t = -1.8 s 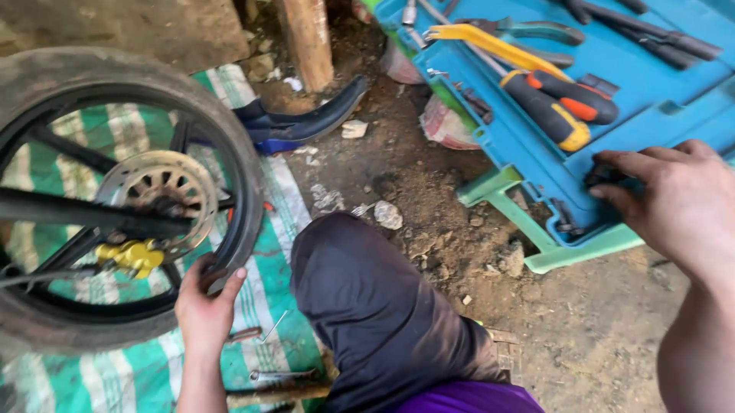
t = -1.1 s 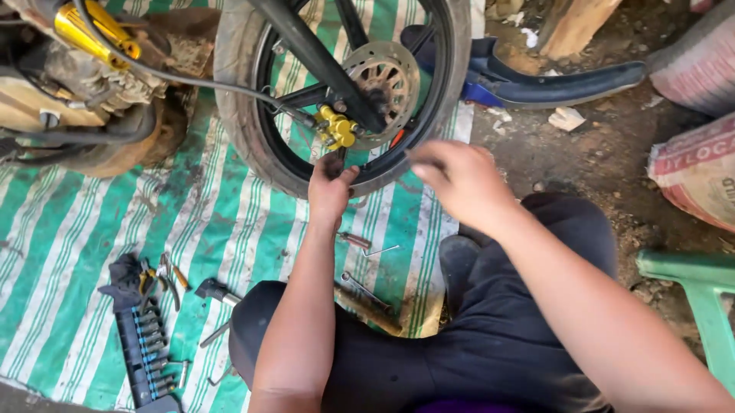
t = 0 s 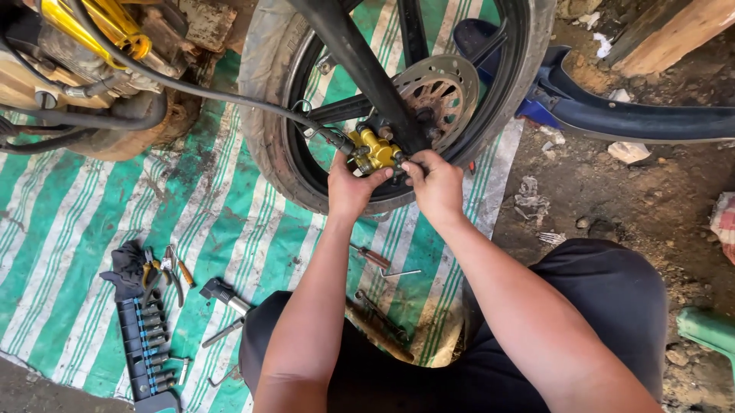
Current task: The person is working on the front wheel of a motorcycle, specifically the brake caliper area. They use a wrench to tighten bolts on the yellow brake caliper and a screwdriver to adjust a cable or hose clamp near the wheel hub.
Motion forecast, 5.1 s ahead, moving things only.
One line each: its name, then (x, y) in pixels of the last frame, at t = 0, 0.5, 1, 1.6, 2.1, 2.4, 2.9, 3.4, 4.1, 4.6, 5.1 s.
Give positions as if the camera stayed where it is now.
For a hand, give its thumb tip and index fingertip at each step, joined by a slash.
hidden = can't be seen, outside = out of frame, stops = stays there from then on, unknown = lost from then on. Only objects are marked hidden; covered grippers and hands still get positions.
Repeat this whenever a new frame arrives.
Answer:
ratchet wrench with socket: hidden hidden hidden hidden hidden hidden hidden (303, 321) (303, 321) (321, 328) (259, 322)
small metal bolt: (402, 162) (402, 159) (403, 155) (403, 154) (405, 154) (405, 154) (405, 154) (398, 145) hidden hidden hidden
left hand: (390, 174)/(356, 148) (396, 170)/(362, 146) (396, 168)/(362, 147) (396, 170)/(363, 147) (394, 170)/(362, 147) (395, 170)/(363, 148) (396, 169)/(363, 145) (275, 250)/(233, 216) outside (140, 398)/(107, 372) (156, 399)/(121, 363)
right hand: (406, 164)/(411, 163) (403, 166)/(408, 162) (405, 160)/(413, 161) (402, 162)/(417, 163) (404, 164)/(421, 168) (406, 165)/(420, 164) (407, 162)/(419, 168) (400, 145)/(399, 159) (317, 299)/(318, 288) (286, 321)/(298, 308) (268, 292)/(258, 289)

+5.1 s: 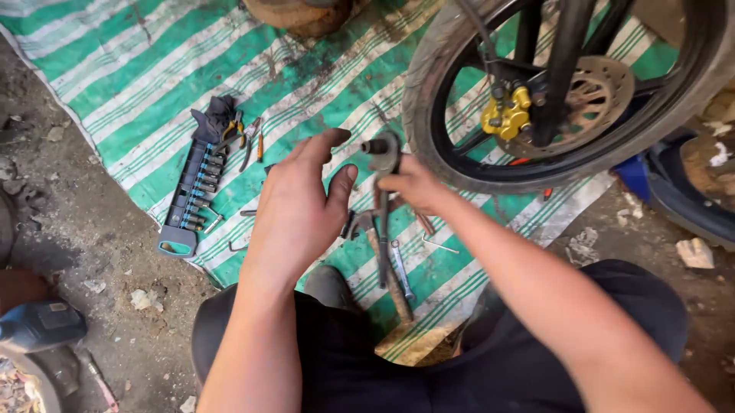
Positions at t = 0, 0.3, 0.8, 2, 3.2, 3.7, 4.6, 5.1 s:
ratchet wrench with socket: (384, 197) (478, 219) (548, 219) (579, 148) (551, 154) (575, 149) (577, 145) (663, 147)
left hand: (351, 177)/(344, 136) (438, 182)/(417, 147) (518, 189)/(499, 157) (514, 177)/(508, 155) (551, 141)/(570, 125) (566, 135)/(576, 128) (561, 134)/(584, 126) (561, 131)/(582, 127)
right hand: (385, 186)/(375, 180) (473, 199)/(461, 172) (539, 205)/(547, 171) (572, 169)/(593, 126) (544, 143)/(553, 151) (548, 172)/(581, 145) (541, 168)/(580, 146) (586, 140)/(594, 130)

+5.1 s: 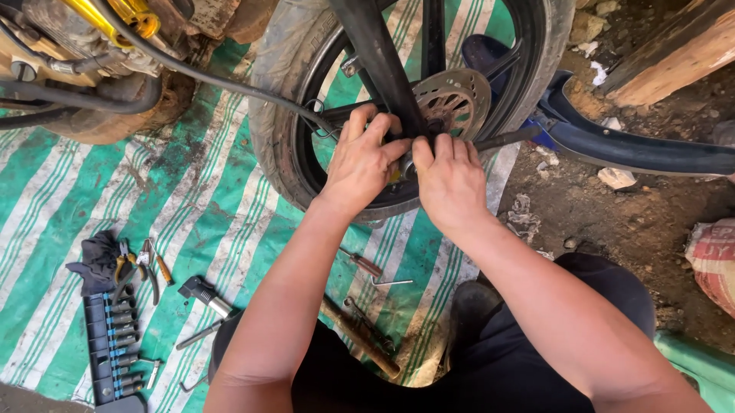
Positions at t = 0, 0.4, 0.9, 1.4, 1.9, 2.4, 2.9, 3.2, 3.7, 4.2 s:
ratchet wrench with socket: (478, 146) (411, 170) (385, 203) (410, 174) (412, 171) (476, 141) (413, 173) (409, 169) (423, 186) (422, 189)
left hand: (398, 155)/(411, 145) (398, 151)/(410, 145) (399, 156)/(413, 149) (400, 159)/(413, 147) (397, 157)/(411, 149) (397, 160)/(409, 149) (394, 161)/(409, 146) (392, 155)/(409, 143) (372, 185)/(367, 167) (377, 205)/(370, 198)
right hand: (424, 151)/(424, 140) (397, 189)/(424, 160) (390, 189)/(418, 170) (405, 187)/(425, 164) (419, 176)/(428, 152) (421, 154)/(423, 149) (408, 186)/(425, 153) (404, 186)/(424, 155) (411, 202)/(424, 176) (414, 202)/(427, 177)

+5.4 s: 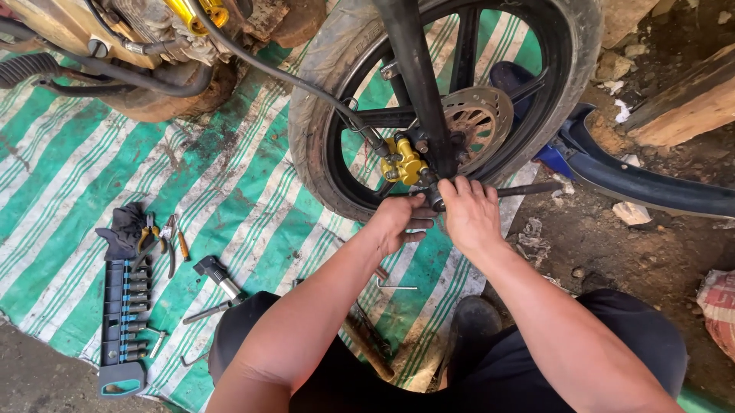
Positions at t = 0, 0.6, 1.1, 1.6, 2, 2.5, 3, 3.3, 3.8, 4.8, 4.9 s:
ratchet wrench with socket: (488, 194) (432, 202) (416, 227) (436, 201) (492, 179) (435, 201) (418, 223) (494, 176) (495, 181) (422, 229) (440, 200)
left hand: (420, 196)/(430, 205) (434, 178)/(431, 189) (439, 178)/(431, 189) (437, 173)/(431, 188) (439, 174)/(425, 188) (442, 174)/(423, 186) (440, 175)/(423, 183) (445, 170)/(425, 185) (442, 176)/(424, 186) (453, 174)/(432, 183) (453, 174)/(430, 184)
right hand: (448, 209)/(447, 190) (427, 214)/(446, 192) (418, 209)/(441, 196) (431, 205)/(447, 191) (441, 183)/(449, 186) (432, 214)/(445, 193) (419, 206)/(432, 198) (446, 178)/(452, 183) (443, 189)/(451, 186) (426, 208)/(445, 190) (443, 208)/(452, 188)

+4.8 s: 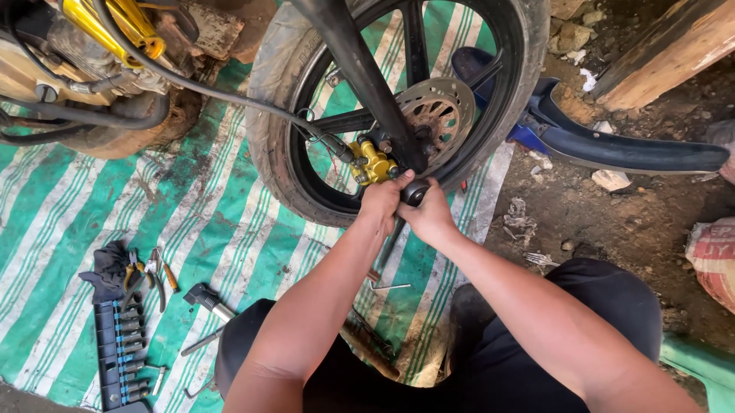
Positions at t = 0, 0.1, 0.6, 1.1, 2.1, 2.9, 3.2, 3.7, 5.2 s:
ratchet wrench with socket: (396, 228) (409, 197) (430, 193) (432, 207) (437, 198) (424, 197) (429, 210) (435, 182) (449, 179)
left hand: (417, 169)/(400, 180) (417, 170)/(399, 182) (399, 183)/(394, 199) (383, 196)/(383, 207) (428, 203)/(402, 216) (429, 188)/(408, 206) (415, 189)/(416, 208) (401, 171)/(407, 187) (453, 159)/(440, 151)
right hand: (396, 207)/(413, 186) (413, 205)/(418, 183) (412, 214)/(413, 185) (415, 222)/(413, 196) (438, 209)/(441, 198) (422, 207)/(422, 188) (427, 224)/(424, 190) (427, 201)/(416, 161) (461, 190)/(463, 192)

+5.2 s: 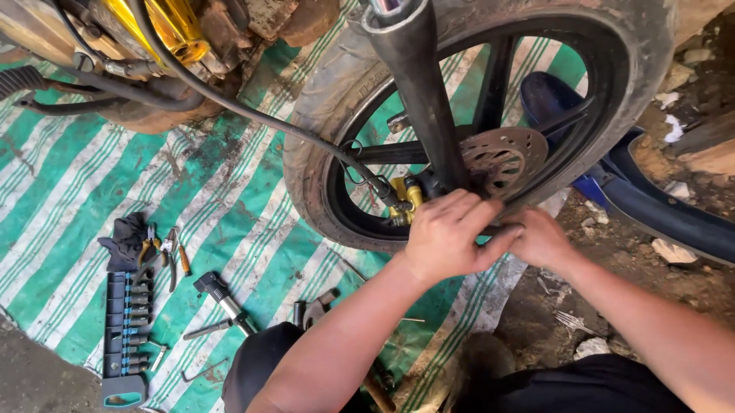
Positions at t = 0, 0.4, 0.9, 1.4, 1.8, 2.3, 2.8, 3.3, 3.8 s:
ratchet wrench with socket: (494, 229) (494, 230) (478, 234) (489, 212) (509, 201) (504, 226) (494, 232) (488, 234) (503, 239)
left hand: (513, 222)/(499, 210) (502, 213)/(487, 206) (505, 216)/(487, 205) (444, 215)/(430, 219) (437, 196)/(442, 206) (444, 227)/(448, 234) (442, 219)/(446, 230) (437, 218)/(439, 228) (487, 251)/(478, 236)
right hand: (500, 236)/(501, 238) (491, 229)/(498, 240) (485, 228)/(489, 238) (502, 221)/(498, 204) (539, 190)/(536, 188) (520, 232)/(509, 220) (502, 240)/(494, 222) (498, 244)/(498, 229) (509, 246)/(521, 245)

